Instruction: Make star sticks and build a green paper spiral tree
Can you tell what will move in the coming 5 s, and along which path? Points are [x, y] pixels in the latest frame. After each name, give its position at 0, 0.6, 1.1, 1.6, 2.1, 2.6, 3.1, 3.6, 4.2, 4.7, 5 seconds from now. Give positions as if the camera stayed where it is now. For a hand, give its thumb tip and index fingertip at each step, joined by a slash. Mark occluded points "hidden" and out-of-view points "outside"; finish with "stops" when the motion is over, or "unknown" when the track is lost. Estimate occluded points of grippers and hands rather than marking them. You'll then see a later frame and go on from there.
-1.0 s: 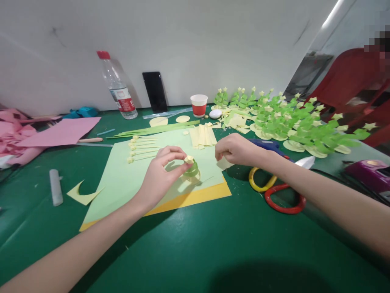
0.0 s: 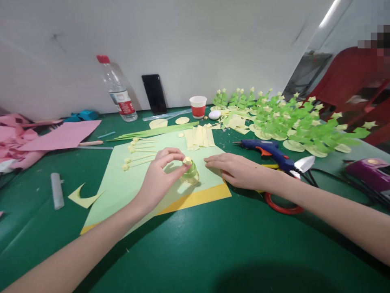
right hand: [221, 171]/[203, 169] [218, 171]/[202, 167] [221, 167]/[204, 158] [224, 167]/[207, 162] [219, 169]/[202, 162] [214, 178]/[199, 180] [212, 185]/[194, 191] [212, 185]/[193, 190] [214, 168]/[201, 173] [193, 164]/[190, 165] [192, 165]/[192, 168]

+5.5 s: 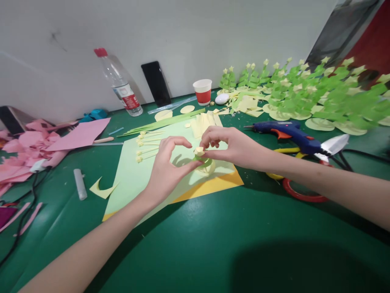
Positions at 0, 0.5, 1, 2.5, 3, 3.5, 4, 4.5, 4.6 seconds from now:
green paper spiral tree with star top: [203, 160] [197, 152] [197, 153] [195, 148] [196, 149] [197, 150] [196, 147] stops
left hand: [201, 158]/[191, 151] [180, 169]/[189, 167] [185, 172]/[193, 166] [194, 148]/[191, 155] [189, 150]/[189, 153] [192, 148]/[190, 153] [188, 150]/[189, 154] stops
right hand: [200, 153]/[202, 156] [200, 146]/[199, 147] [197, 148]/[195, 149] [188, 170]/[183, 168] [181, 173]/[175, 173] [171, 187]/[175, 174] [182, 172]/[178, 170] [186, 163]/[184, 172] [186, 159]/[184, 166]

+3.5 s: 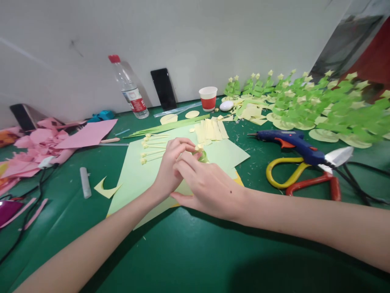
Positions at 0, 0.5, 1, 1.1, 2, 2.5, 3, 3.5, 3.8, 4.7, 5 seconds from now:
left hand: [197, 153]/[195, 157] [193, 154]/[194, 158] [194, 156]/[193, 160] [192, 157]/[194, 159] [197, 153]/[195, 160] [199, 153]/[199, 158] [198, 152]/[198, 156] [198, 154]/[196, 146] [176, 163]/[184, 156] [186, 170]/[194, 175] [185, 170]/[196, 174]
right hand: [175, 190]/[179, 178] [187, 176]/[183, 174] [191, 167]/[188, 175] [191, 164]/[189, 170] [226, 126]/[230, 128] [201, 150]/[200, 151] [199, 150]/[198, 151] [199, 151]/[199, 152] [199, 151]/[200, 152] [196, 154]/[199, 156] [196, 154]/[199, 156]

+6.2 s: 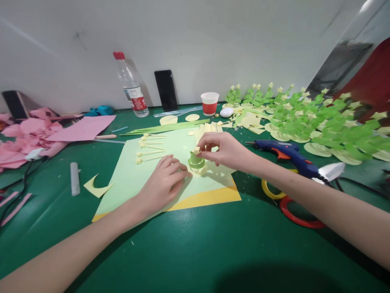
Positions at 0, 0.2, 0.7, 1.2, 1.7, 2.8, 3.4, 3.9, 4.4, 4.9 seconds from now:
blue hot glue gun: [285, 151] [285, 151] [285, 151] [285, 151] [285, 151] [285, 151] [286, 150] [263, 153] [239, 156] [235, 157]
left hand: [183, 174]/[193, 178] [183, 174]/[192, 178] [183, 173]/[190, 176] [183, 174]/[191, 176] [189, 165]/[187, 155] [200, 164]/[198, 165] [201, 164]/[197, 165] stops
right hand: [196, 155]/[198, 157] [196, 156]/[198, 159] [196, 160]/[196, 157] [196, 159]/[199, 160] [196, 159]/[200, 159] [198, 159]/[203, 158] [287, 161]/[299, 160] unknown

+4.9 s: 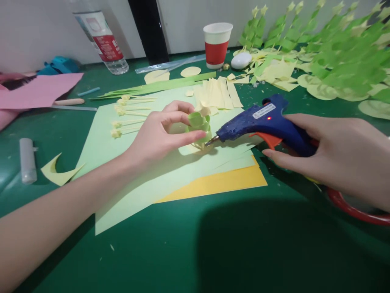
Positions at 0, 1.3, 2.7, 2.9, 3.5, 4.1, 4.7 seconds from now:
blue hot glue gun: [263, 120] [276, 118] [281, 127] [281, 128] [277, 131] [287, 127] [278, 119]
left hand: [205, 135]/[197, 139] [207, 134]/[183, 144] [205, 135]/[200, 137] [205, 135]/[199, 138] [205, 135]/[197, 138] stops
right hand: [264, 152]/[275, 145] [263, 148]/[289, 129] [257, 148]/[290, 126] [257, 149]/[287, 119] [255, 158]/[283, 107] [262, 150]/[299, 99] [255, 159]/[287, 126]

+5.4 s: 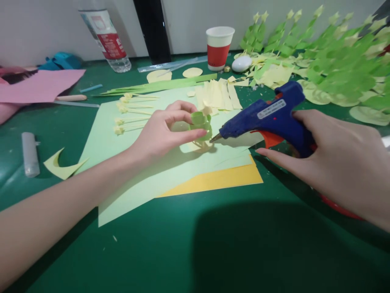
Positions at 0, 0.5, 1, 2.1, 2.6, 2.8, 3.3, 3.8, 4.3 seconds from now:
blue hot glue gun: [270, 117] [319, 76] [334, 111] [349, 107] stops
right hand: [262, 154]/[280, 128] [306, 110]/[323, 95] [307, 118]/[336, 132] [214, 134]/[217, 145] [253, 106]/[251, 117] [288, 84]/[277, 102] [319, 81]/[287, 101] [298, 86]/[285, 110] [311, 79]/[327, 109]

